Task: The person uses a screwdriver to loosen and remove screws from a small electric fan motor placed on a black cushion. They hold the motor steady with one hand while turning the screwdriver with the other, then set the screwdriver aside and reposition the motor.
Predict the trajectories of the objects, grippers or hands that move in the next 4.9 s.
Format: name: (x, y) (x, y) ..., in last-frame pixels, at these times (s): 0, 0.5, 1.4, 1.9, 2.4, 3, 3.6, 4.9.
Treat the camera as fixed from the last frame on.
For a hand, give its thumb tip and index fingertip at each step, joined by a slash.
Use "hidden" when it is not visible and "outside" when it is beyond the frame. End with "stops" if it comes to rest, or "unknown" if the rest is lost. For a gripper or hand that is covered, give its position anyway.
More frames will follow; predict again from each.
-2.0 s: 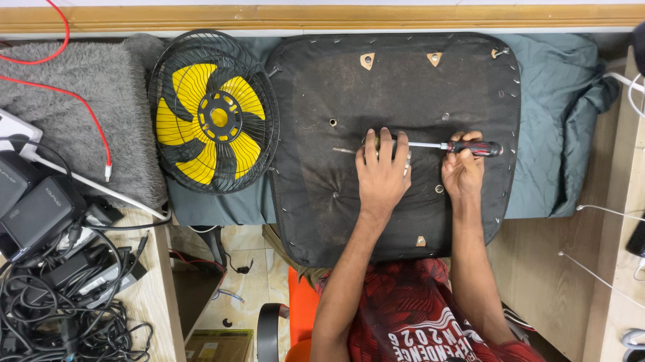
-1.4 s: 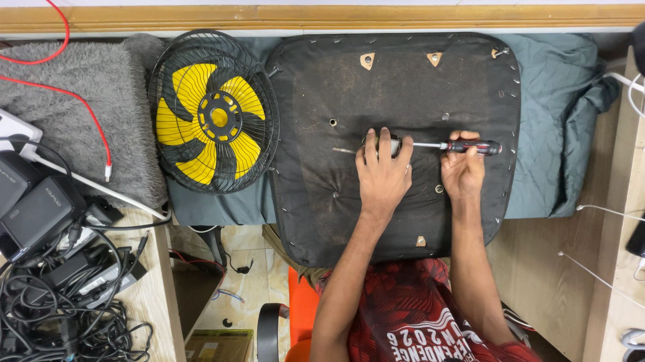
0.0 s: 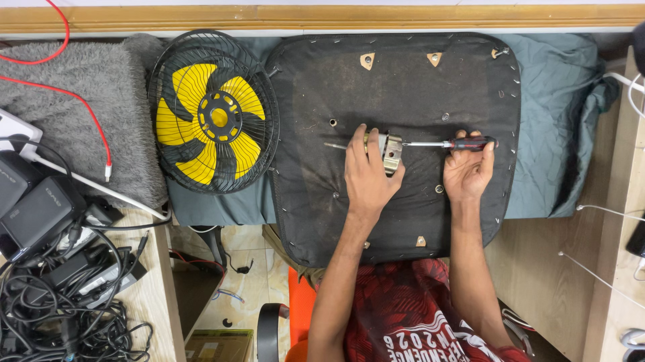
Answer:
left hand: (397, 161)/(374, 131) (396, 162)/(379, 133) (400, 161)/(388, 125) (403, 158)/(396, 128) stops

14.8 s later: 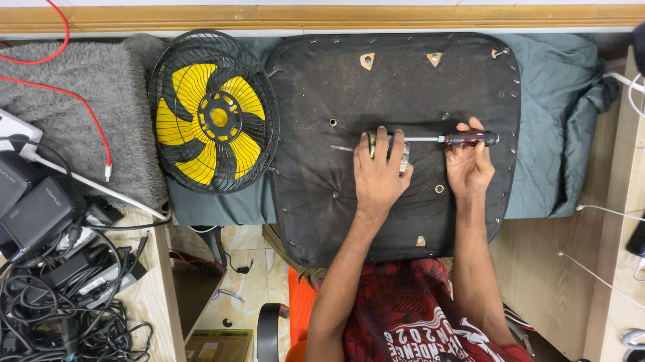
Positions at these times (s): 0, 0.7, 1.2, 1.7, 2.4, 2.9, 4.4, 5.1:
right hand: (483, 144)/(476, 124) (487, 145)/(477, 135) (486, 140)/(475, 127) (486, 142)/(475, 122) (480, 133)/(476, 128) (475, 133)/(472, 127) (484, 134)/(481, 125) (487, 144)/(488, 126)

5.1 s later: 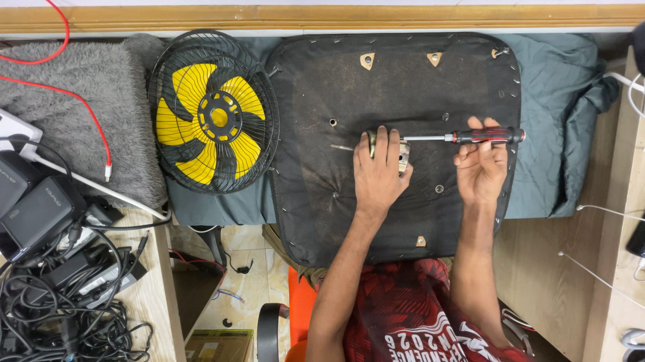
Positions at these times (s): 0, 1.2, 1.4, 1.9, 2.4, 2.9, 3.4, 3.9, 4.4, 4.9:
red and black screwdriver: (464, 137) (467, 141) (462, 142) (464, 141) (466, 144) (464, 145) (514, 139) (504, 133) (492, 113) (501, 115)
right hand: (488, 144)/(489, 126) (484, 141)/(485, 129) (486, 148)/(485, 131) (480, 146)/(480, 131) (485, 141)/(477, 134) (481, 147)/(480, 133) (529, 145)/(535, 134) (504, 132)/(519, 125) (480, 114)/(496, 105) (486, 117)/(512, 99)

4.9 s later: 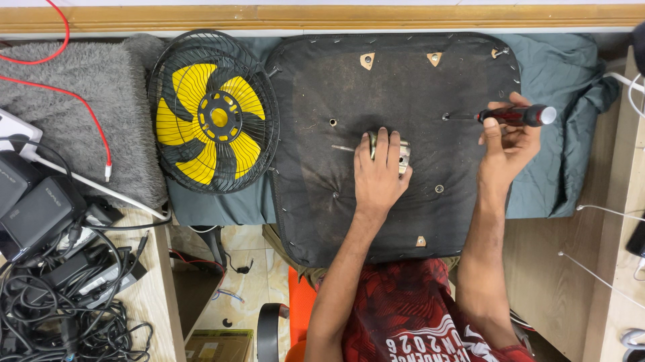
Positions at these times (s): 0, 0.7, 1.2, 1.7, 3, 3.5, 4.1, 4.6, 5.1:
red and black screwdriver: (501, 116) (501, 118) (505, 115) (508, 118) (506, 127) (509, 129) (518, 141) (450, 166) (444, 170)
left hand: (403, 164)/(394, 133) (403, 164)/(394, 132) (403, 165)/(394, 133) (404, 167)/(394, 133) (404, 166)/(394, 133) (404, 166)/(394, 133) (401, 167)/(382, 124) (400, 158)/(402, 132) (391, 157)/(394, 129)
right hand: (486, 118)/(512, 100) (485, 115)/(507, 104) (497, 116)/(520, 104) (497, 122)/(531, 106) (494, 124)/(529, 119) (497, 127)/(521, 122) (536, 138)/(542, 137) (482, 163)/(467, 155) (474, 169)/(462, 159)

